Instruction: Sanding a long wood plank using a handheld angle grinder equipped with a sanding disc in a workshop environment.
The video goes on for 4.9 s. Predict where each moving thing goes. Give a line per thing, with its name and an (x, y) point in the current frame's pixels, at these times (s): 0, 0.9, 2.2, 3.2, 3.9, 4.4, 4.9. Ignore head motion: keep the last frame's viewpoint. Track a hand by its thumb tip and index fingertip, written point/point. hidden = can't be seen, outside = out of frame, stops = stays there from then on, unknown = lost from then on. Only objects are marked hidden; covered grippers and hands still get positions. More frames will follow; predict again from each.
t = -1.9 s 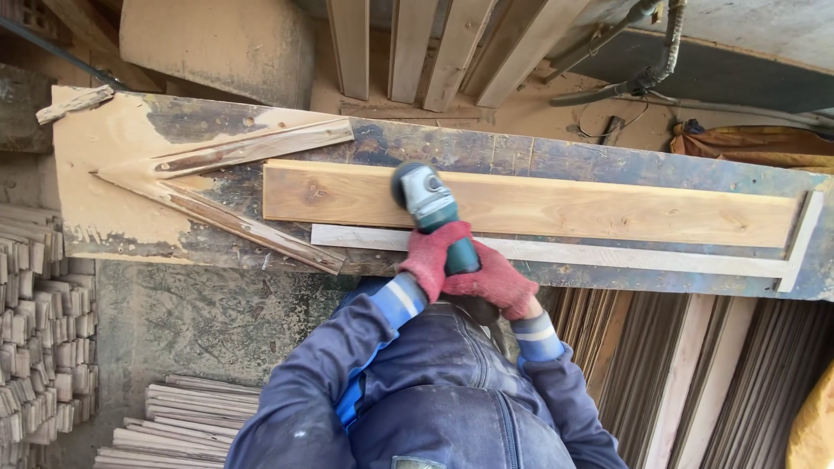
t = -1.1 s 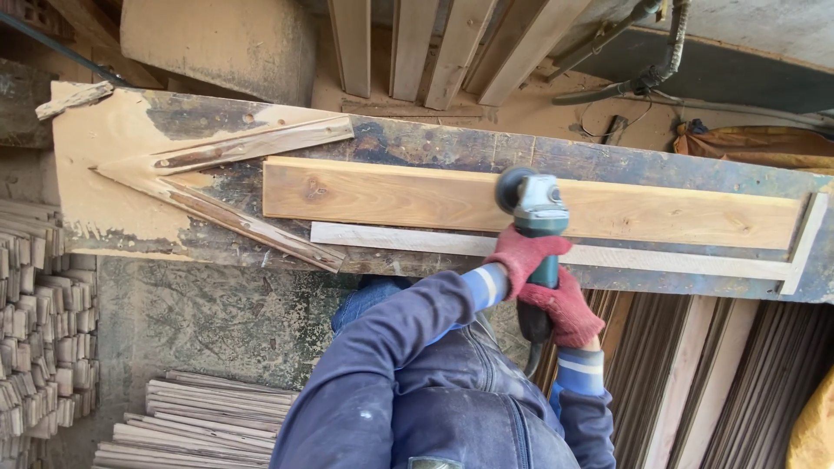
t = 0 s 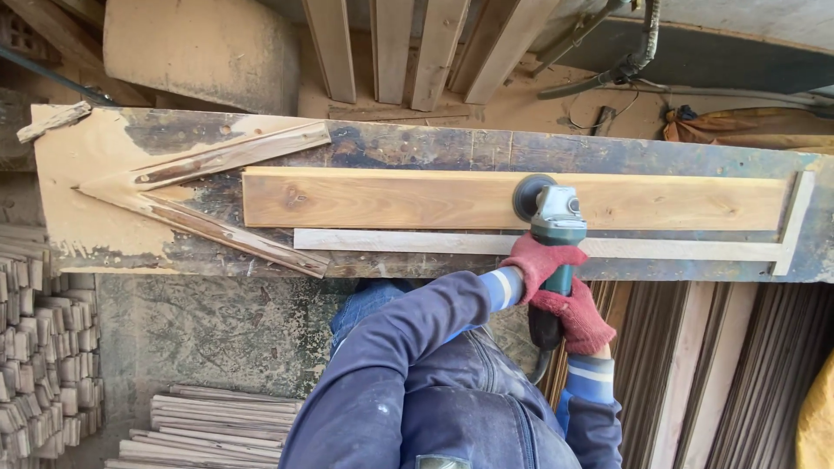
teal and silver angle grinder: (556, 242) (420, 218) (563, 244) (270, 229) (279, 232) (447, 234) (506, 242)
left hand: (577, 256)/(557, 238) (447, 220)/(432, 214) (593, 258)/(566, 240) (305, 223)/(292, 221) (314, 224)/(307, 219) (475, 244)/(458, 233) (542, 256)/(512, 238)
right hand: (526, 292)/(542, 282) (400, 282)/(420, 257) (534, 297)/(548, 283) (246, 293)/(276, 257) (251, 296)/(287, 254) (417, 292)/(439, 270) (480, 295)/(497, 271)

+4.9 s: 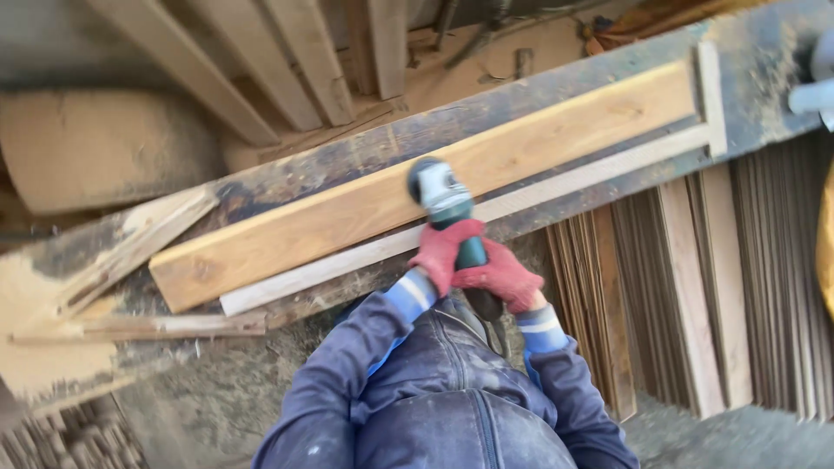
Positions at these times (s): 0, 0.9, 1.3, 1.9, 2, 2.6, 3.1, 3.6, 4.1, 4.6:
teal and silver angle grinder: (453, 221) (667, 137) (641, 134) (722, 92) (713, 91) (721, 93) (645, 128) (732, 109) (707, 122) (676, 111)
left hand: (492, 220)/(464, 213) (700, 139)/(662, 135) (681, 130)/(640, 137) (757, 93)/(715, 95) (743, 94)/(710, 95) (764, 95)/(722, 93) (680, 119)/(640, 129) (761, 114)/(733, 107) (760, 118)/(714, 118) (718, 110)/(673, 113)
right hand: (443, 283)/(457, 251) (649, 189)/(656, 178) (652, 186)/(640, 164) (710, 138)/(708, 131) (704, 142)/(703, 131) (706, 143)/(706, 133) (663, 175)/(642, 154) (714, 157)/(714, 147) (694, 174)/(690, 160) (675, 167)/(666, 146)

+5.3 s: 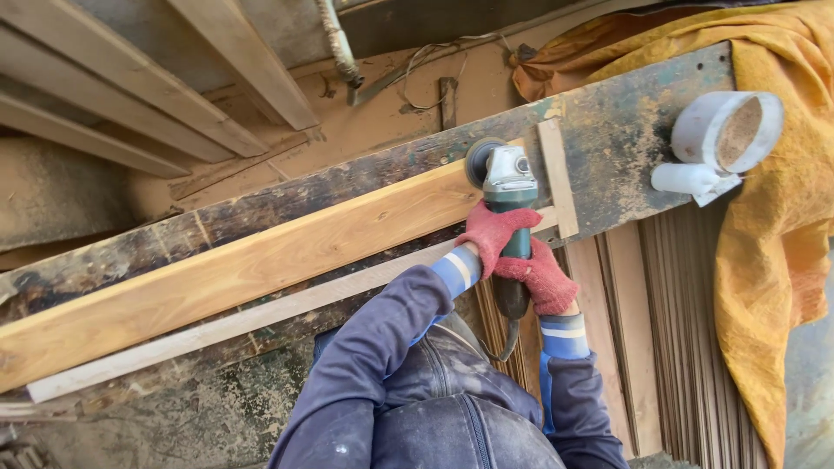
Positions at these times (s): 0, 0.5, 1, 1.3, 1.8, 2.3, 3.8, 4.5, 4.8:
teal and silver angle grinder: (511, 207) (347, 272) (286, 308) (438, 250) (519, 230) (412, 276) (453, 278) (439, 283) (408, 289)
left hand: (536, 214)/(513, 202) (379, 271)/(363, 263) (322, 292)/(307, 289) (477, 252)/(450, 236) (552, 237)/(524, 221) (443, 279)/(423, 265) (473, 283)/(457, 268) (464, 285)/(450, 276) (442, 293)/(420, 278)
right hand: (486, 261)/(500, 244) (333, 344)/(351, 305) (284, 383)/(300, 333) (423, 320)/(437, 289) (498, 285)/(511, 266) (405, 340)/(420, 312) (435, 340)/(450, 317) (432, 345)/(445, 317) (404, 359)/(416, 320)

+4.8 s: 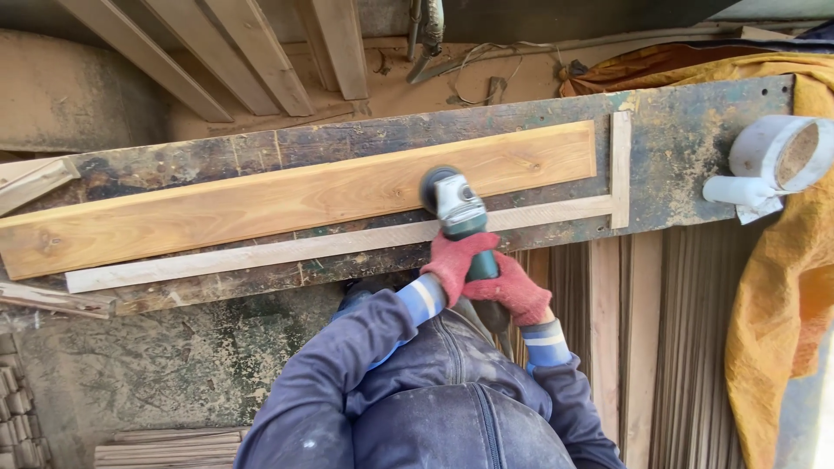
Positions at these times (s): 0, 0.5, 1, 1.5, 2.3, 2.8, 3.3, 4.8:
teal and silver angle grinder: (468, 232) (498, 229) (522, 217) (523, 206) (574, 192) (466, 216) (357, 240) (321, 249)
left hand: (504, 238)/(477, 226) (523, 236)/(501, 223) (548, 226)/(524, 213) (558, 212)/(530, 203) (605, 204)/(576, 187) (498, 222)/(475, 212) (388, 228)/(372, 231) (346, 231)/(336, 235)
right hand: (456, 295)/(468, 265) (479, 284)/(494, 264) (499, 275)/(512, 257) (509, 262)/(520, 244) (548, 242)/(558, 232) (454, 278)/(467, 251) (358, 301)/(369, 263) (323, 309)/(333, 271)

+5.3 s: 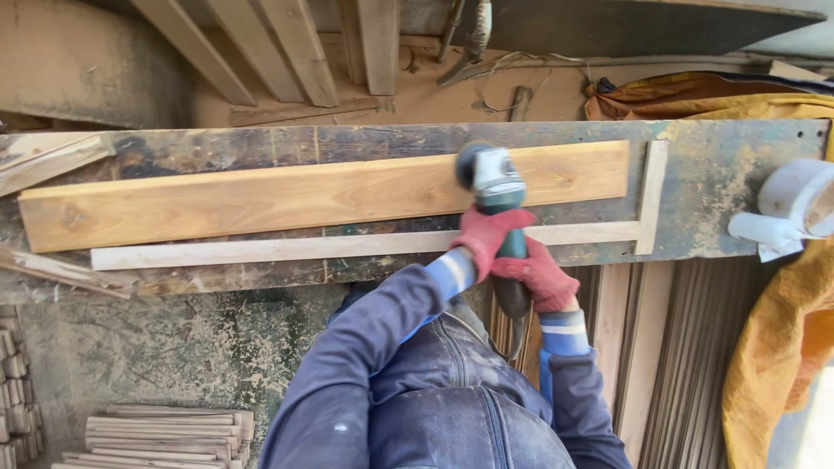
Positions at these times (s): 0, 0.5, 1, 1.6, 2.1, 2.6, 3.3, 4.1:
teal and silver angle grinder: (502, 207) (503, 208) (300, 227) (430, 216) (363, 221) (466, 215) (379, 223) (416, 205)
left hand: (534, 214)/(513, 206) (536, 219)/(512, 205) (335, 214)/(321, 214) (464, 223)/(444, 209) (401, 213)/(382, 211) (498, 222)/(479, 209) (413, 223)/(395, 217) (450, 207)/(430, 200)
right hand: (479, 265)/(491, 244) (480, 260)/(493, 248) (288, 295)/(306, 260) (408, 274)/(426, 260) (352, 282)/(369, 259) (438, 270)/(455, 256) (365, 287)/(381, 256) (398, 263)/(414, 247)

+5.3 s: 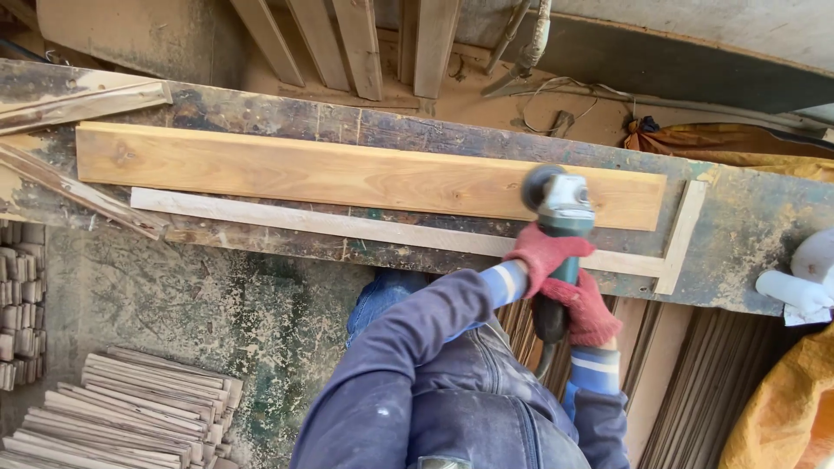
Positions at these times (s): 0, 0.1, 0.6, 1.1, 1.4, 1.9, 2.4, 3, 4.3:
teal and silver angle grinder: (563, 233) (518, 226) (355, 214) (570, 235) (599, 236) (608, 218) (661, 227) (682, 224) (694, 234)
left hand: (597, 246)/(573, 230) (553, 233)/(531, 220) (388, 201)/(370, 205) (597, 243)/(572, 230) (626, 233)/(591, 232) (637, 222)/(596, 218) (689, 232)/(662, 230) (722, 241)/(680, 223) (722, 247)/(689, 231)
right hand: (536, 282)/(548, 272) (494, 279)/(508, 265) (350, 267)/(366, 239) (547, 284)/(558, 272) (585, 287)/(593, 271) (602, 273)/(602, 248) (643, 272)/(642, 257) (659, 266)/(661, 259) (668, 273)/(665, 267)

